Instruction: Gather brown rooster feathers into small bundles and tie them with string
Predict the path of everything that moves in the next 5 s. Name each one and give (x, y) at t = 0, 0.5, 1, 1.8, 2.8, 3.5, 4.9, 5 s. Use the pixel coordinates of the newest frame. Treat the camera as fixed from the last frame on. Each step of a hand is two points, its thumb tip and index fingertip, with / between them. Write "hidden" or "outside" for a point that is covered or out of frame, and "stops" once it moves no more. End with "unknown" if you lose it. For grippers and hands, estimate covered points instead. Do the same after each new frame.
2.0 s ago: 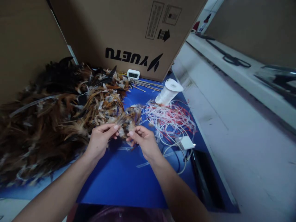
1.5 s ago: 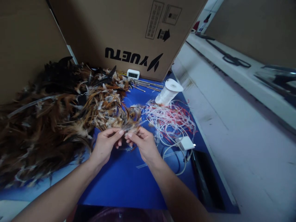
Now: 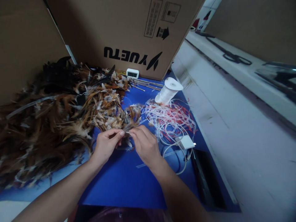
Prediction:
small bundle of brown feathers: (129, 130) (129, 132) (128, 131) (109, 120) (109, 119) (115, 121) (128, 128) (128, 128)
left hand: (124, 132)/(124, 134) (125, 134)/(127, 136) (123, 132)/(123, 132) (107, 122)/(104, 125) (108, 122)/(106, 125) (116, 126)/(113, 130) (121, 132)/(121, 134) (121, 132)/(122, 135)
right hand: (133, 134)/(128, 134) (132, 134)/(128, 137) (138, 134)/(133, 132) (133, 133)/(130, 134) (135, 131)/(131, 133) (132, 132)/(135, 128) (131, 132)/(135, 133) (131, 132)/(135, 133)

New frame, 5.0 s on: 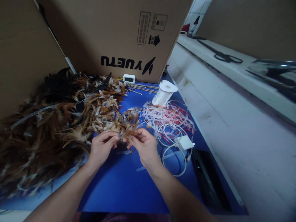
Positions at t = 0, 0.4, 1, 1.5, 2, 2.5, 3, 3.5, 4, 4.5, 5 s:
small bundle of brown feathers: (126, 132) (127, 135) (129, 135) (129, 134) (119, 129) (110, 125) stops
left hand: (119, 136)/(120, 138) (120, 137)/(123, 139) (120, 138)/(123, 140) (119, 139)/(123, 139) (114, 133)/(114, 136) (109, 129)/(105, 133) (110, 129)/(106, 133) stops
right hand: (128, 135)/(132, 136) (125, 136)/(131, 137) (128, 135)/(133, 137) (127, 137)/(132, 137) (127, 137)/(129, 136) (134, 141)/(130, 142) (123, 144)/(122, 145) (133, 132)/(128, 129) (131, 134)/(128, 136) (130, 133)/(133, 134) (127, 136)/(131, 133)

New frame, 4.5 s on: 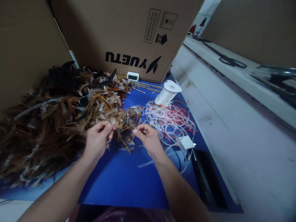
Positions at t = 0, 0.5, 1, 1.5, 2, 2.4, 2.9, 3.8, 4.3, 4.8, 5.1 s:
small bundle of brown feathers: (115, 120) (115, 120) (117, 121) (125, 127) (131, 129) (132, 129) (131, 130) (131, 131) (129, 128) (132, 132) (133, 132)
brown rooster feather: (131, 129) (132, 128) (136, 126) (133, 132) (135, 128) (137, 128) (137, 128) (137, 129) hidden hidden hidden
left hand: (114, 124)/(111, 127) (114, 124)/(111, 127) (116, 125)/(114, 128) (120, 130)/(121, 131) (122, 134)/(125, 133) (122, 136)/(125, 134) (123, 137)/(126, 135) (121, 135)/(125, 134) (122, 129)/(121, 133) (126, 133)/(125, 139) (127, 134)/(125, 140)
right hand: (133, 130)/(137, 131) (131, 133)/(134, 130) (137, 127)/(137, 129) (133, 135)/(132, 134) (132, 134)/(131, 134) (131, 134)/(131, 134) (131, 133)/(132, 133) (131, 134)/(131, 134) (137, 130)/(135, 131) (126, 136)/(126, 139) (127, 136)/(126, 142)

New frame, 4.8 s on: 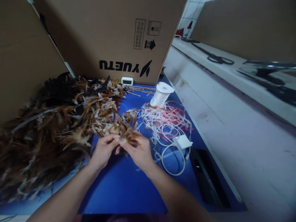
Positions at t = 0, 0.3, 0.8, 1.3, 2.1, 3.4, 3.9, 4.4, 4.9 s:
small bundle of brown feathers: (127, 136) (128, 136) (128, 136) (128, 136) (127, 137) (102, 125) (103, 125) (104, 126) (108, 127)
brown rooster feather: hidden hidden hidden hidden hidden hidden hidden (122, 137) (122, 145)
left hand: (121, 138)/(121, 144) (122, 139)/(121, 145) (122, 141)/(121, 147) (123, 143)/(122, 150) (122, 144)/(121, 149) (104, 134)/(102, 138) (101, 131)/(99, 135) (105, 130)/(103, 135) (111, 131)/(108, 134)
right hand: (121, 141)/(121, 144) (121, 141)/(121, 147) (122, 142)/(123, 147) (124, 141)/(124, 147) (123, 142)/(123, 148) (130, 137)/(128, 137) (118, 141)/(119, 143) (122, 136)/(124, 137) (121, 149)/(124, 139)

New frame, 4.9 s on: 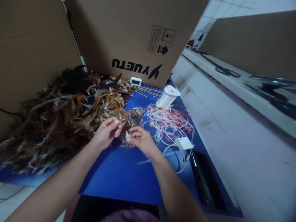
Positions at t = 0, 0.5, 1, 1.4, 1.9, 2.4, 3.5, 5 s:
small bundle of brown feathers: (117, 117) (123, 119) (129, 124) (132, 125) (132, 125) (132, 126) (125, 126) (124, 124)
brown rooster feather: (128, 137) (134, 127) (134, 126) (136, 125) (136, 124) (135, 123) hidden hidden
left hand: (120, 121)/(117, 124) (124, 125)/(119, 128) (127, 127)/(123, 132) (129, 129)/(126, 134) (130, 130)/(126, 134) (131, 131)/(126, 135) (124, 134)/(120, 136) (120, 127)/(116, 130)
right hand: (126, 140)/(129, 132) (135, 131)/(132, 130) (138, 132)/(134, 135) (136, 133)/(136, 139) (136, 133)/(134, 138) (135, 134)/(133, 136) (153, 124)/(149, 123) (136, 134)/(138, 129)

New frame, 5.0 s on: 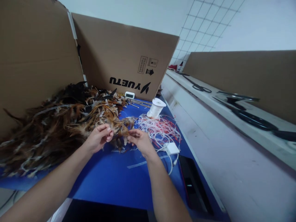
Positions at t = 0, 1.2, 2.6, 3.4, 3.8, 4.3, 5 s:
small bundle of brown feathers: (116, 127) (126, 127) (132, 131) stops
left hand: (112, 129)/(109, 133) (124, 129)/(122, 131) (128, 135)/(124, 138) stops
right hand: (127, 137)/(128, 134) (128, 135)/(131, 133) (132, 132)/(134, 130) (131, 132)/(132, 131) (131, 133)/(132, 131) (130, 133)/(131, 131) (154, 122)/(153, 122)

